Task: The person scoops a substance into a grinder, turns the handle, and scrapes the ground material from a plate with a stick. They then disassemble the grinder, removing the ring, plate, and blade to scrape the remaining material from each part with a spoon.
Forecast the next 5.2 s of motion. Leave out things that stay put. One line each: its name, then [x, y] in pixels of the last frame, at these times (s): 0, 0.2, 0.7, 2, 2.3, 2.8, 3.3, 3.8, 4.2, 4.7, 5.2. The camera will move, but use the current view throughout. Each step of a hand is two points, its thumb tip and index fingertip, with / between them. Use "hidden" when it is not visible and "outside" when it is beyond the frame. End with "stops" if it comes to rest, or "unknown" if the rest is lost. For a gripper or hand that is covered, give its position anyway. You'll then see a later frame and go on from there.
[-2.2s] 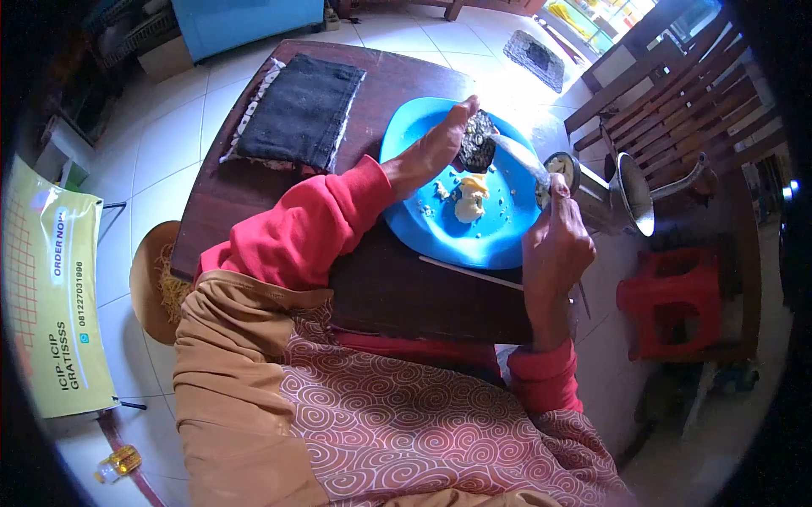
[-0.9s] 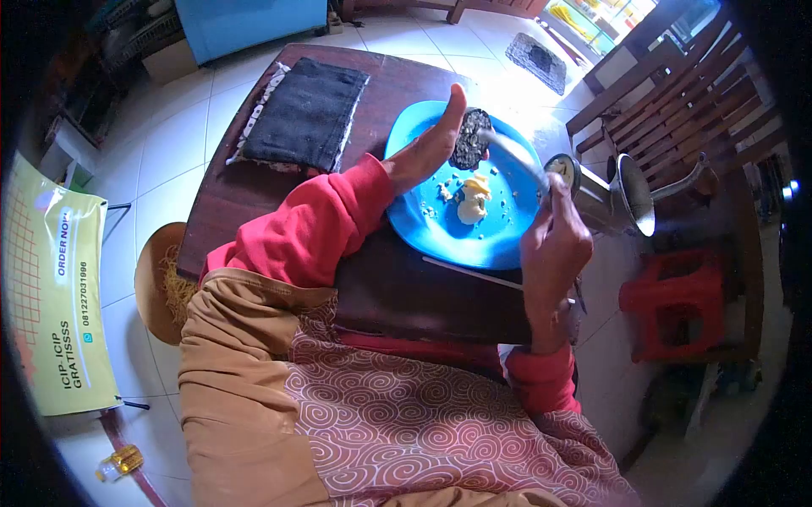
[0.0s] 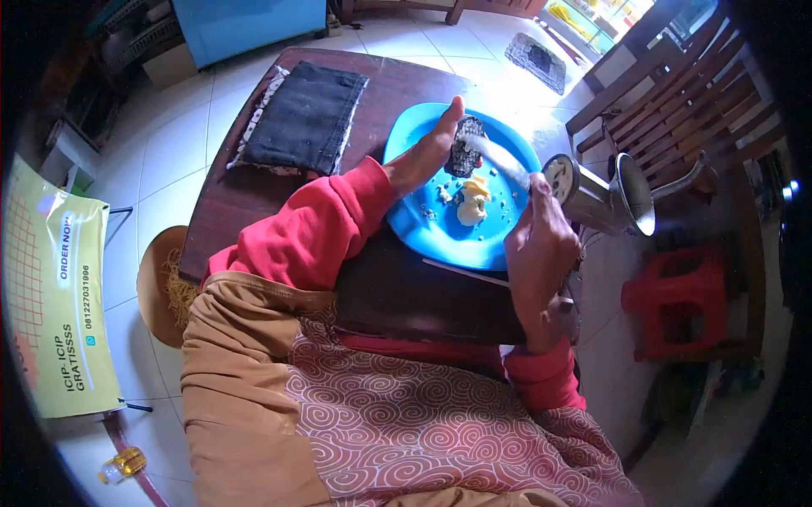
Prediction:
round perforated metal grinder plate: [466, 146] [470, 149] [463, 141] [466, 146] [461, 136] [461, 154] [457, 142] [476, 147] [490, 168] [488, 161] [487, 155]
large metal spoon: [502, 161] [517, 157] [489, 171] [522, 152] [521, 162] [540, 162] [547, 167] [542, 173] [528, 171] [518, 182] [520, 191]
left hand: [455, 94]/[489, 139] [460, 98]/[493, 143] [455, 99]/[483, 136] [458, 91]/[492, 140] [453, 85]/[487, 139] [471, 110]/[486, 138] [473, 100]/[485, 145] [490, 129]/[484, 129] [517, 173]/[480, 146] [504, 140]/[468, 127] [454, 143]/[478, 118]
right hand: [537, 203]/[537, 176] [544, 199]/[546, 175] [535, 216]/[526, 183] [557, 201]/[557, 168] [564, 209]/[562, 180] [585, 187]/[575, 160] [587, 204]/[585, 172] [564, 212]/[579, 182] [549, 214]/[565, 178] [541, 218]/[556, 180] [548, 230]/[557, 193]

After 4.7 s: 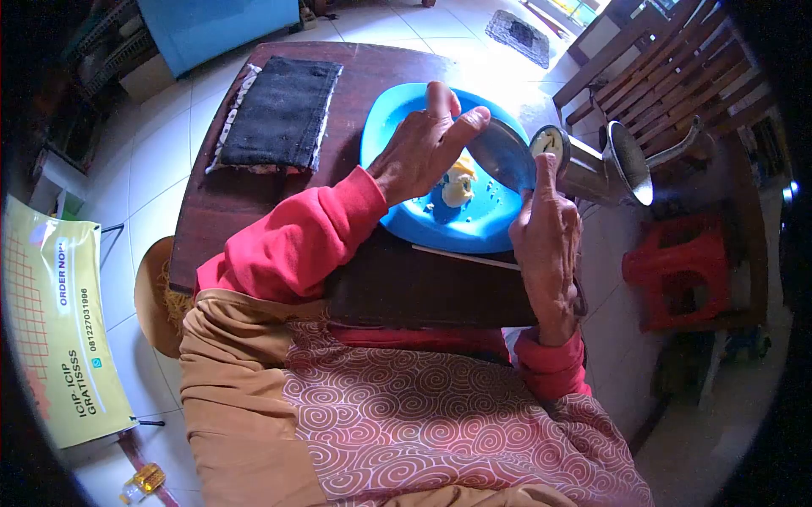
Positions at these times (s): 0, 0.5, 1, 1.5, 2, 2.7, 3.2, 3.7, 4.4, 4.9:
round perforated metal grinder plate: [471, 138] [469, 131] [467, 126] [458, 132] [450, 133] [442, 121] [426, 120] [425, 117] [415, 97] [411, 96]
large metal spoon: [505, 157] [507, 167] [493, 164] [516, 132] [536, 138] [547, 167] [611, 354] [532, 359] [538, 381] [542, 398]
left hand: [484, 113]/[447, 105] [435, 122]/[456, 94] [458, 127]/[475, 109] [456, 129]/[466, 107] [450, 101]/[456, 108] [444, 76]/[455, 98] [427, 79]/[452, 106] [417, 79]/[445, 97] [393, 52]/[433, 67] [390, 57]/[427, 75]
right hand: [532, 193]/[545, 152] [541, 205]/[547, 166] [547, 206]/[538, 166] [561, 185]/[558, 146] [568, 187]/[565, 151] [572, 215]/[572, 176] [614, 364]/[608, 370] [536, 373]/[533, 375] [532, 368]/[545, 355] [568, 295]/[573, 284]

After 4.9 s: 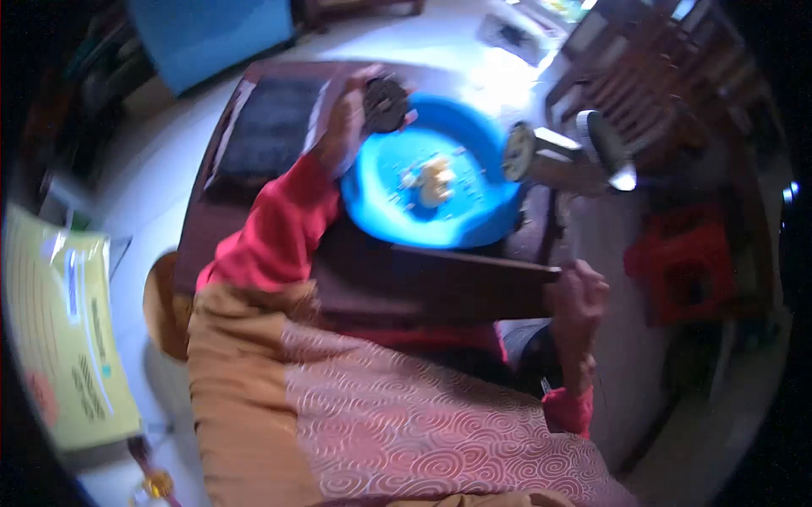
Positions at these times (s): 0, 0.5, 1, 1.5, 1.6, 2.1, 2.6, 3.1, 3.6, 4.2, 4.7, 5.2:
round perforated metal grinder plate: [383, 104] [388, 109] [388, 110] [383, 110] [390, 108] [390, 111] [393, 113] [394, 110] [400, 118] hidden hidden [367, 120]
left hand: [360, 70]/[398, 83] [364, 69]/[406, 94] [356, 94]/[386, 77] [353, 80]/[387, 85] [353, 91]/[384, 74] [368, 75]/[404, 102] [375, 77]/[406, 101] [374, 78]/[411, 101] [398, 95]/[416, 101] [409, 103]/[398, 108] [443, 92]/[413, 77] [377, 97]/[384, 90]
right hand: [554, 286]/[559, 275] [528, 270]/[529, 258] [525, 272]/[525, 256] [519, 271]/[521, 256] [518, 271]/[520, 256] [521, 270]/[525, 256] [525, 268]/[527, 252] [528, 260]/[526, 247] [524, 260]/[522, 249] [522, 265]/[523, 253] [524, 260]/[525, 248] [581, 379]/[595, 375]

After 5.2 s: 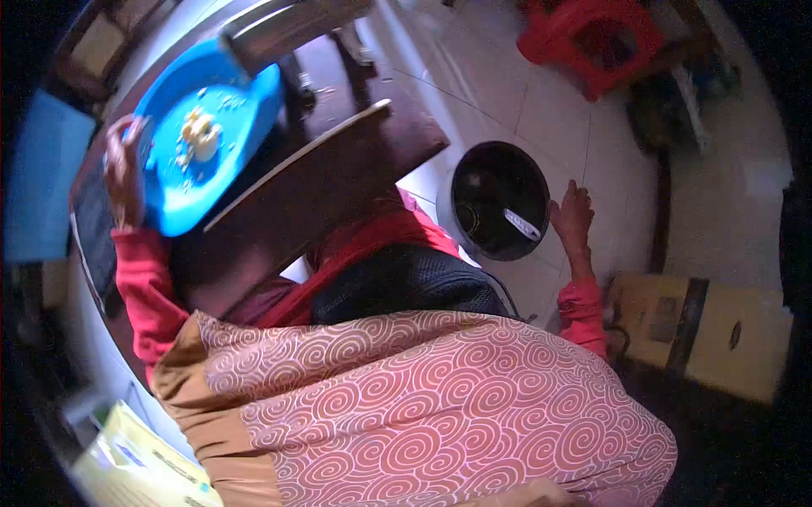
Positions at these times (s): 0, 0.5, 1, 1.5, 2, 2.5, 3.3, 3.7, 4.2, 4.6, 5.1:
round perforated metal grinder plate: [143, 155] [123, 162] [114, 183] [105, 208] [143, 221] [190, 124] [206, 74] stops
left hand: [131, 134]/[137, 117] [120, 136]/[123, 135] [148, 129]/[134, 135] [63, 215]/[86, 186] [81, 229]/[119, 205] [182, 135]/[158, 116] [132, 329]/[112, 341] [130, 326]/[115, 339] [131, 256]/[120, 272] [132, 271]/[127, 283] [130, 250]/[116, 268]
right hand: [559, 198]/[572, 186] [526, 205]/[536, 202] [486, 139]/[492, 130] [485, 142]/[483, 132] [473, 126]/[467, 117] [474, 139]/[465, 128] [395, 153]/[380, 127] [403, 134]/[390, 109] [388, 88]/[384, 72] [398, 79]/[396, 63] [392, 80]/[390, 62]

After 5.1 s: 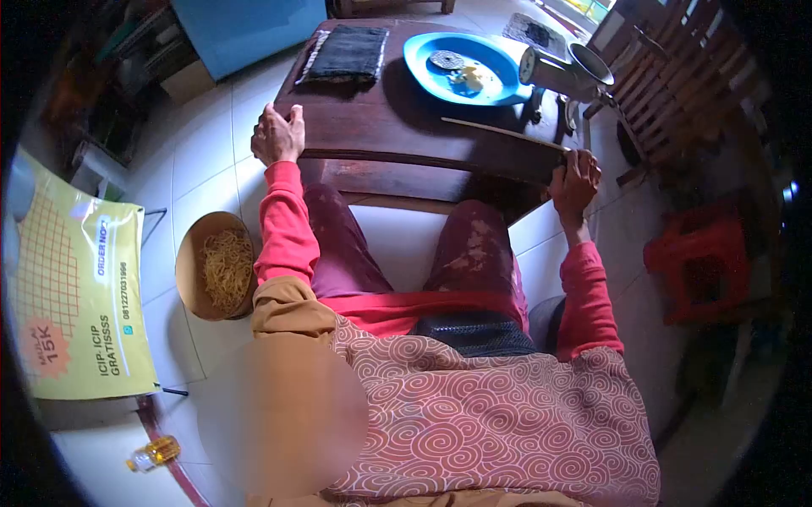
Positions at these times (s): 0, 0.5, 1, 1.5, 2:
left hand: [295, 106]/[268, 105] [304, 101]/[273, 98] [310, 97]/[276, 96] [298, 97]/[274, 101] [302, 95]/[270, 104]
right hand: [562, 165]/[568, 152] [560, 168]/[571, 154] [558, 179]/[570, 158] [599, 259]/[599, 245] [578, 249]/[581, 249]

